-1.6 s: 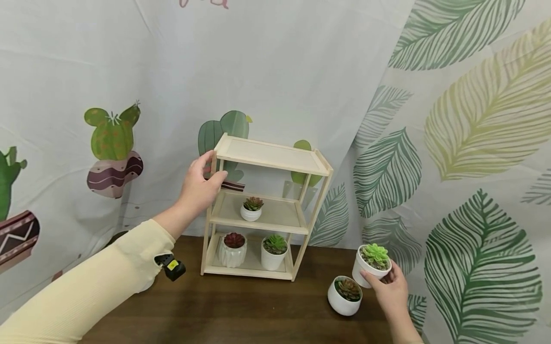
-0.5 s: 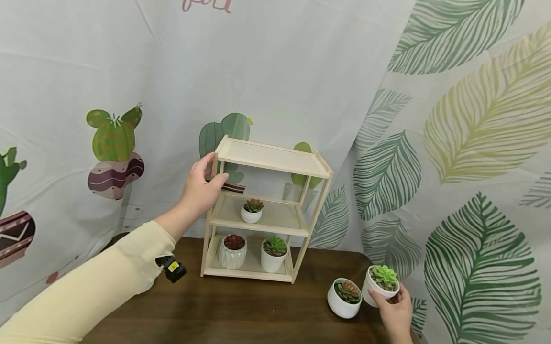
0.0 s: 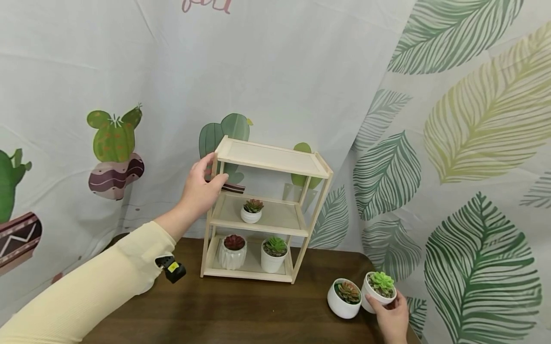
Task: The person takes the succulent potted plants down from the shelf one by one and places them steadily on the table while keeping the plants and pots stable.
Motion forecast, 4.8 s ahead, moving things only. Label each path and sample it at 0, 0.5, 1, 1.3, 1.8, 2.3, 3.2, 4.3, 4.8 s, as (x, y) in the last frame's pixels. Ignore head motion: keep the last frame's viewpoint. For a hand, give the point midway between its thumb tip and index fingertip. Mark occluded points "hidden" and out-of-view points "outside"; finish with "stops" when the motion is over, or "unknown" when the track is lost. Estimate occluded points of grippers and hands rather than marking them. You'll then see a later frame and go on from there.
green succulent in white pot: (378, 291) (376, 297) (375, 298) (375, 297) (375, 297) (375, 298) (370, 306) stops
left hand: (215, 162) (215, 162) (215, 162) (215, 162) (216, 162) (215, 162) (209, 187) (234, 206) (244, 206)
right hand: (373, 289) (371, 295) (371, 297) (370, 297) (370, 297) (380, 293) (364, 218) (326, 172) (323, 172)

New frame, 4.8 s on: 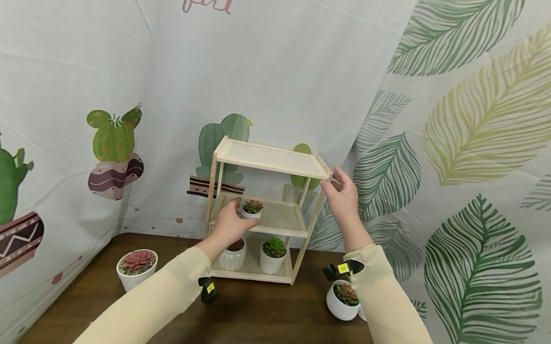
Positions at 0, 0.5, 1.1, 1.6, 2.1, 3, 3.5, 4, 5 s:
small reddish-green succulent in tiny white pot: (251, 211) (252, 211) (254, 210) (254, 209) (255, 209) (254, 212) (243, 218) (215, 222) (183, 260)
left hand: (244, 207) (249, 207) (249, 209) (251, 209) (252, 209) (251, 210) (243, 216) (217, 220) (184, 255)

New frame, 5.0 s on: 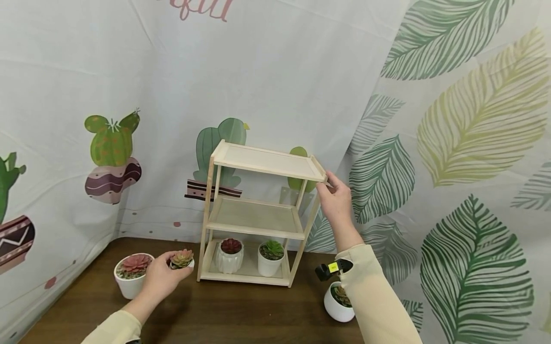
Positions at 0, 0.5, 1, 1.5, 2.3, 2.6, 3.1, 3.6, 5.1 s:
small reddish-green succulent in tiny white pot: (181, 263) (182, 270) (180, 274) (178, 275) (178, 275) stops
left hand: (182, 258) (180, 267) (177, 271) (174, 272) (174, 274) (173, 273) (177, 266) (186, 243) (211, 163)
right hand: (315, 175) (315, 175) (315, 175) (315, 175) (316, 176) (316, 177) (315, 178) (315, 183) (299, 235)

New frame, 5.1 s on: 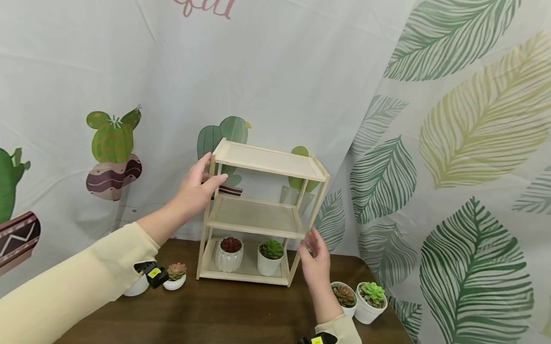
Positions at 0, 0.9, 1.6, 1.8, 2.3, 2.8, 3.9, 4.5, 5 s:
green succulent in white pot: (270, 257) (270, 257) (271, 255) (271, 254) (271, 255) (271, 255) (258, 262) (264, 273) (286, 283)
right hand: (299, 235) (274, 261) (267, 254) (267, 254) (265, 254) (265, 254) (251, 260) (257, 273) (278, 279)

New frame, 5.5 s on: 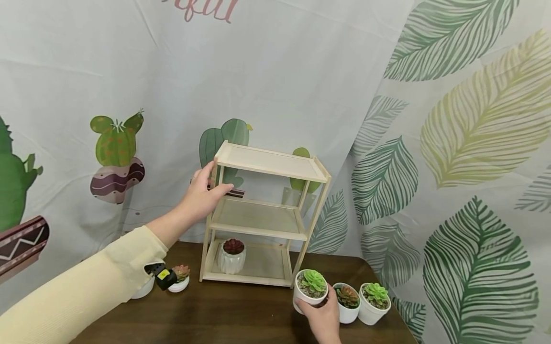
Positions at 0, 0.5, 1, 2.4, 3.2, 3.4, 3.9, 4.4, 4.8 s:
green succulent in white pot: (311, 290) (316, 298) stops
right hand: (303, 288) (308, 296) (308, 297) (314, 297) (321, 291) (324, 278) (329, 216) (325, 187) (319, 185)

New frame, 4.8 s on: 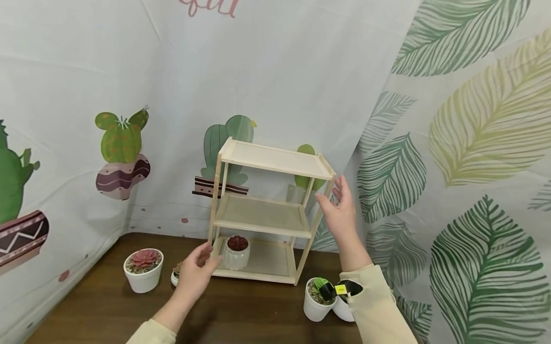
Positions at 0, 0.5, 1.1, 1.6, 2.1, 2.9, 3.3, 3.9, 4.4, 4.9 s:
left hand: (212, 246) (222, 252) (230, 247) (232, 248) (233, 248) (234, 247) (234, 246) (241, 247) (240, 250) (226, 252)

